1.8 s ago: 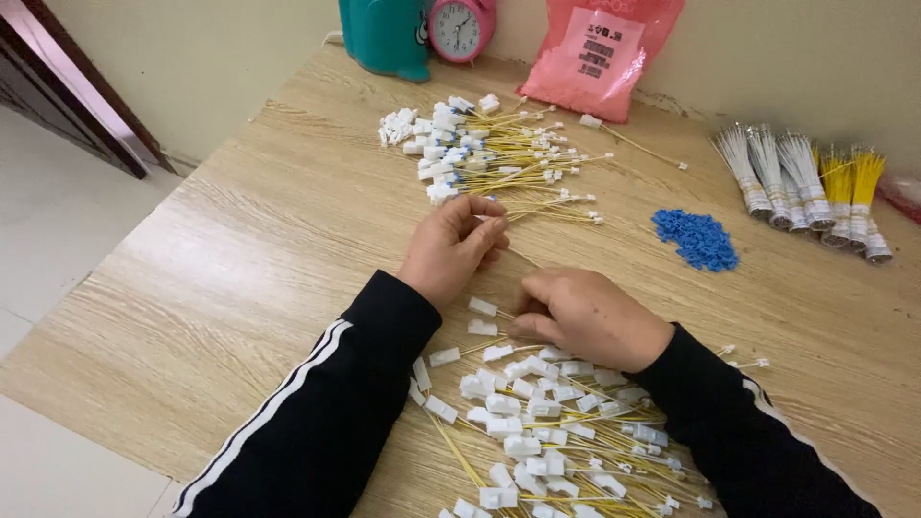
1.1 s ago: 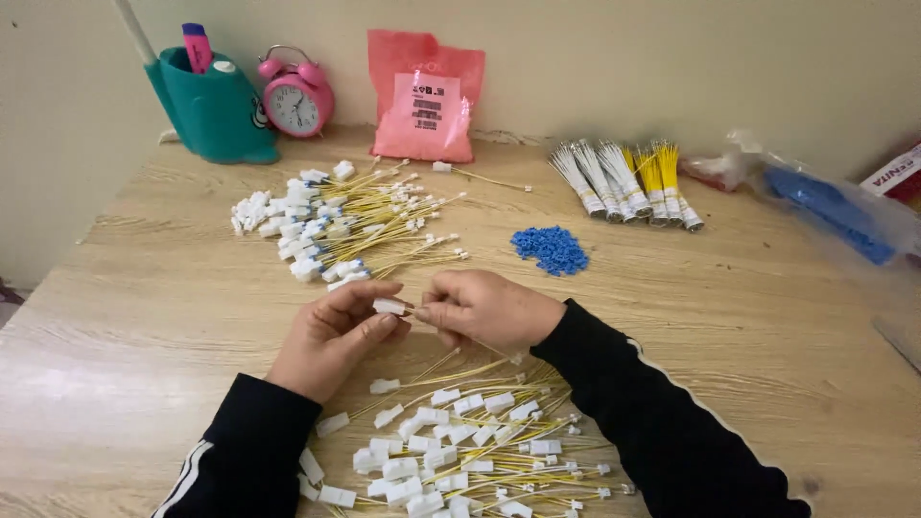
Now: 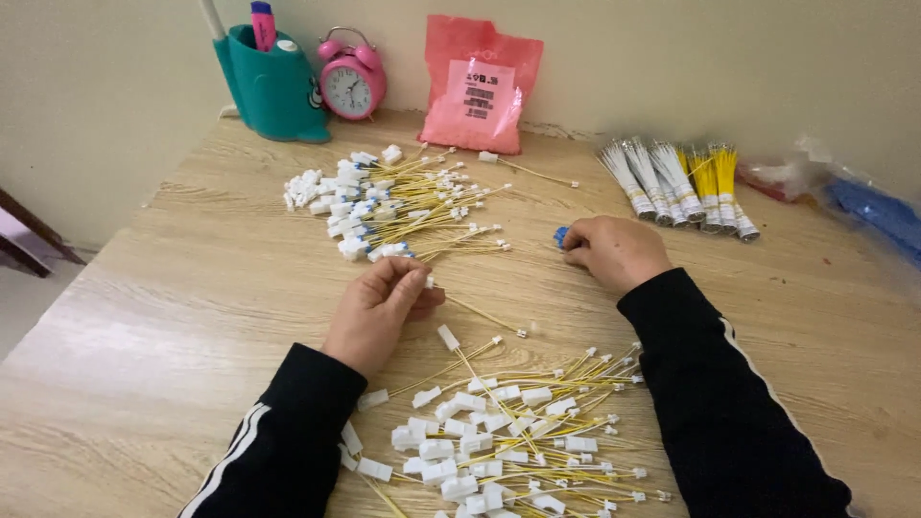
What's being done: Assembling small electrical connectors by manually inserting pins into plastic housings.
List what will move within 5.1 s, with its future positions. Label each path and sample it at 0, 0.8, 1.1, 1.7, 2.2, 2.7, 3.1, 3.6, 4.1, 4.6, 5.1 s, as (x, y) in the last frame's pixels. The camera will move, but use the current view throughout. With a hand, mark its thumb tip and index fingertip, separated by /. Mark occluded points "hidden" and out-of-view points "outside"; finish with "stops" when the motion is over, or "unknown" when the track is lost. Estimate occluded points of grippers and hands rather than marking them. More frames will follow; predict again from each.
yellow wire with white connector: (429, 282) (435, 276) (434, 271) (449, 279) (448, 284) (449, 285) (450, 288) (409, 274) hidden hidden hidden
yellow wire with white connector: (448, 337) (448, 337) (448, 337) (448, 337) (448, 337) (448, 337) (448, 337) (443, 335) (456, 302) (437, 287) (441, 291)
small blue plastic clip: hidden (537, 229) (476, 258) (465, 269) (457, 283) (456, 283) (457, 289) hidden hidden hidden hidden
left hand: (422, 273)/(429, 270) (424, 266)/(431, 264) (421, 266)/(433, 261) (439, 278)/(447, 272) (437, 279)/(446, 273) (439, 282)/(445, 275) (445, 285)/(449, 279) (410, 260)/(401, 250) (446, 300)/(459, 280) (424, 278)/(433, 276) (432, 281)/(438, 278)
right hand: (569, 256)/(568, 251) (540, 223)/(543, 229) (481, 260)/(475, 255) (469, 278)/(459, 261) (453, 287)/(450, 274) (452, 287)/(448, 276) (450, 292)/(447, 283) (446, 349)/(470, 341) (458, 318)/(469, 320) (575, 232)/(569, 227) (579, 243)/(565, 249)

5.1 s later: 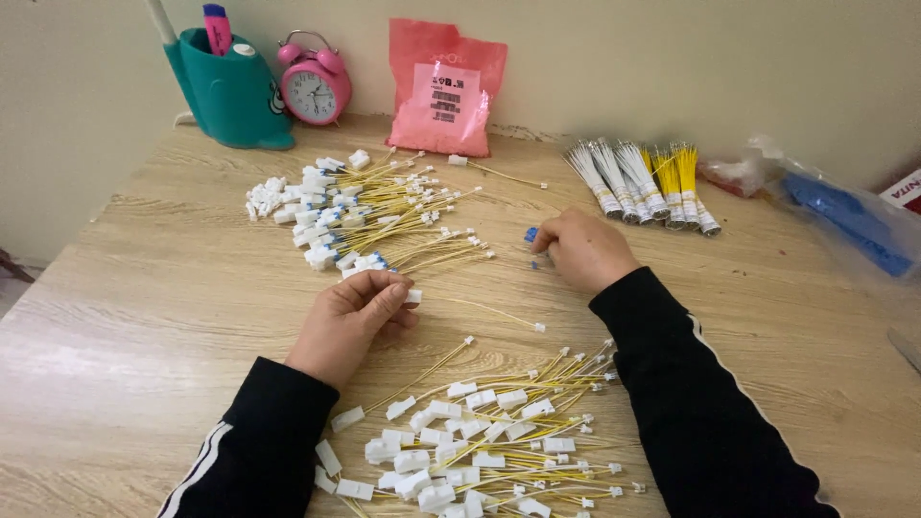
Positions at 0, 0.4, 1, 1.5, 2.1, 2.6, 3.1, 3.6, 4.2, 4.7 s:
yellow wire with white connector: (413, 296) (415, 296) (412, 292) (413, 292) (410, 294) (411, 293) (416, 294) (414, 299) (423, 309) (387, 276)
small blue plastic clip: hidden hidden (482, 252) (423, 291) (420, 295) (421, 292) (423, 293) (426, 299) (432, 309) hidden
left hand: (404, 287)/(410, 283) (406, 289)/(413, 285) (403, 285)/(407, 282) (408, 280)/(413, 282) (402, 279)/(408, 284) (405, 280)/(407, 283) (410, 283)/(412, 286) (406, 286)/(410, 288) (417, 299)/(419, 297) (376, 277)/(372, 255)
right hand: (551, 243)/(537, 249) (540, 270)/(534, 263) (491, 260)/(488, 249) (414, 295)/(412, 285) (415, 299)/(400, 282) (419, 297)/(411, 282) (416, 299)/(411, 288) (425, 303)/(420, 290) (425, 312)/(423, 299) (433, 367)/(437, 359)

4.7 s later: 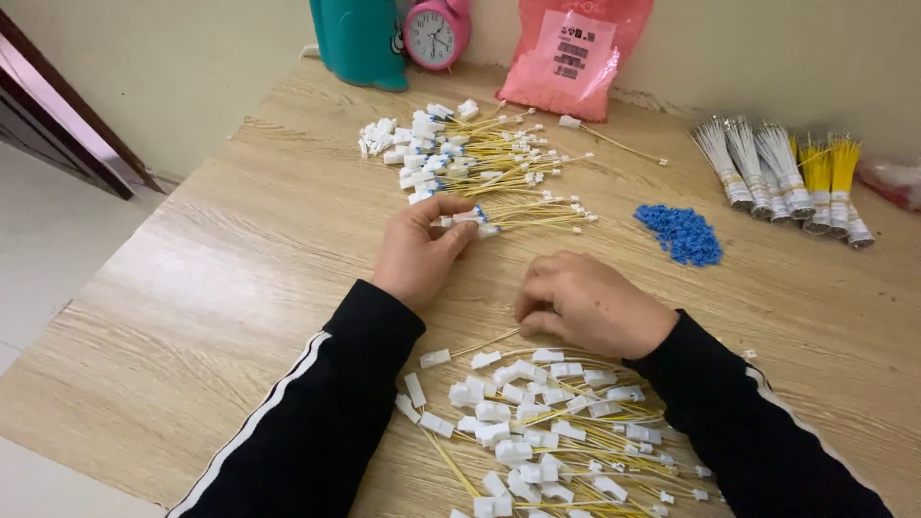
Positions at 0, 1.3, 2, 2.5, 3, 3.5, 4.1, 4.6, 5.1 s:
yellow wire with white connector: (435, 358) (502, 246) (505, 249) (509, 251) (522, 259) (516, 257) (520, 261) (516, 263) (516, 255)
small blue plastic clip: hidden hidden hidden (568, 241) (527, 252) (519, 250) (524, 255) (521, 259) (526, 254)
left hand: (474, 230)/(473, 208) (490, 245)/(499, 233) (494, 248)/(502, 237) (499, 253)/(510, 239) (523, 269)/(527, 256) (517, 256)/(516, 250) (519, 261)/(519, 258) (517, 261)/(517, 258) (507, 248)/(511, 238)
right hand: (519, 328)/(524, 322) (685, 247)/(670, 248) (655, 244)/(664, 247) (577, 252)/(565, 245) (532, 253)/(526, 250) (521, 258)/(517, 245) (525, 266)/(522, 252) (522, 265)/(517, 254) (528, 262)/(522, 248)

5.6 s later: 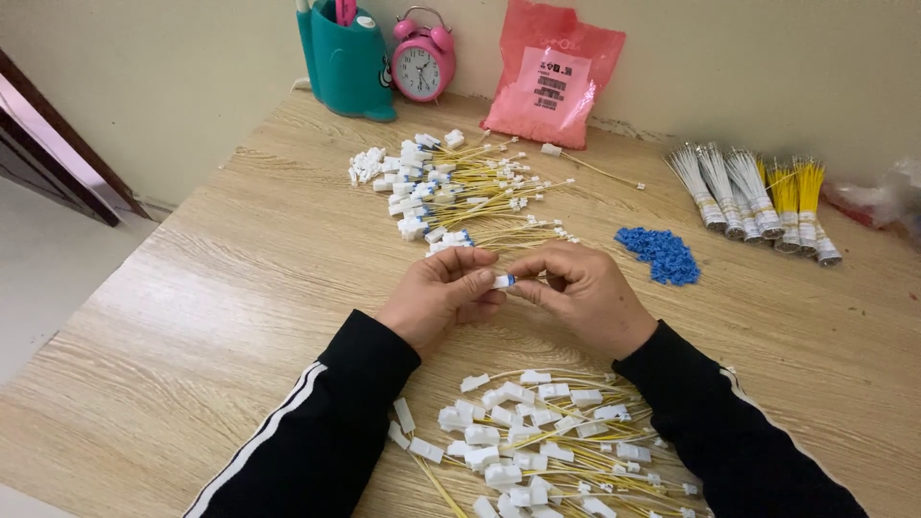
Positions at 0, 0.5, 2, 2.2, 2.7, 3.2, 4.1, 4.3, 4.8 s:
yellow wire with white connector: (501, 282) (498, 281) (500, 280) (507, 282) (478, 256) hidden hidden hidden hidden
yellow wire with white connector: (475, 383) (475, 383) (475, 383) (475, 383) (475, 383) (476, 352) (489, 281) (497, 286) (497, 265)
small blue plastic clip: (512, 279) (510, 282) (509, 280) (514, 282) (484, 256) hidden hidden hidden hidden
left hand: (493, 276)/(495, 262) (491, 274)/(494, 260) (493, 275)/(490, 258) (497, 279)/(495, 263) (469, 253)/(467, 241) (479, 256)/(484, 245) (491, 283)/(494, 270) (498, 289)/(504, 275) (501, 260)/(502, 246)
right hand: (514, 281)/(503, 268) (510, 282)/(500, 267) (504, 287)/(501, 272) (505, 284)/(499, 269) (497, 319)/(497, 306) (494, 357)/(510, 350) (638, 242)/(613, 233) (640, 236)/(622, 234) (616, 255)/(619, 249)

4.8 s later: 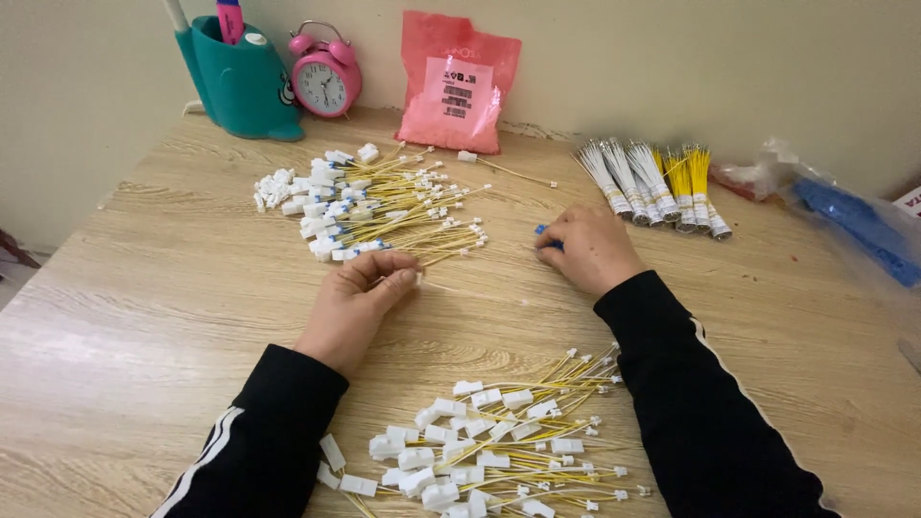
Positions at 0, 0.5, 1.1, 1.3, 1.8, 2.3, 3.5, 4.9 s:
yellow wire with white connector: (417, 279) (426, 299) (430, 295) (429, 294) (428, 296) (422, 287) stops
small blue plastic clip: hidden (507, 236) (434, 287) (432, 285) (429, 289) (431, 286) (430, 290) (437, 284)
left hand: (421, 274)/(421, 258) (426, 295)/(429, 282) (442, 295)/(440, 278) (438, 293)/(437, 280) (428, 287)/(435, 279) (417, 279)/(419, 266) stops
right hand: (539, 252)/(540, 247) (514, 240)/(513, 238) (429, 282)/(433, 290) (433, 286)/(434, 282) (430, 290)/(417, 284) (430, 291)/(422, 278) (433, 290)/(423, 285) (434, 284)/(427, 271)

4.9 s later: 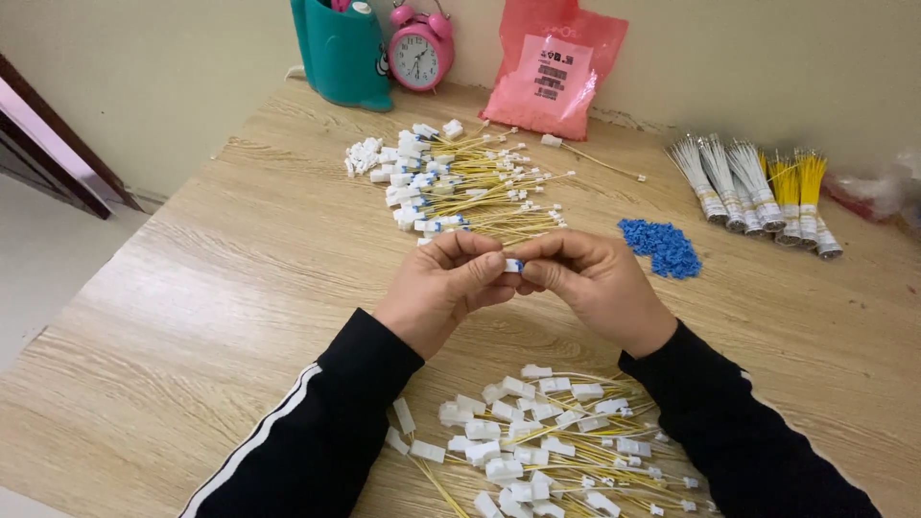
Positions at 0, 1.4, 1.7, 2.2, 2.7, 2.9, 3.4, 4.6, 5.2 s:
yellow wire with white connector: (511, 265) (504, 262) (504, 261) (508, 273) (521, 303) (508, 274) hidden hidden hidden
yellow wire with white connector: (537, 371) (537, 371) (537, 371) (537, 371) (537, 371) (537, 371) (525, 366) (509, 277) (505, 274)
small blue plastic clip: (520, 265) (515, 260) (515, 259) (516, 273) (527, 301) (512, 272) hidden hidden hidden
left hand: (501, 257)/(498, 250) (495, 251)/(495, 250) (495, 251)/(493, 248) (503, 263)/(498, 259) (520, 300)/(515, 288) (507, 269)/(500, 258) (466, 250)/(470, 213) (498, 280)/(501, 268) (495, 278)/(503, 265)
right hand: (518, 264)/(511, 251) (520, 258)/(509, 248) (519, 257)/(511, 249) (513, 275)/(510, 259) (521, 307)/(522, 292) (507, 278)/(510, 265) (531, 369)/(536, 359) (631, 250)/(625, 241) (613, 220)/(607, 214)

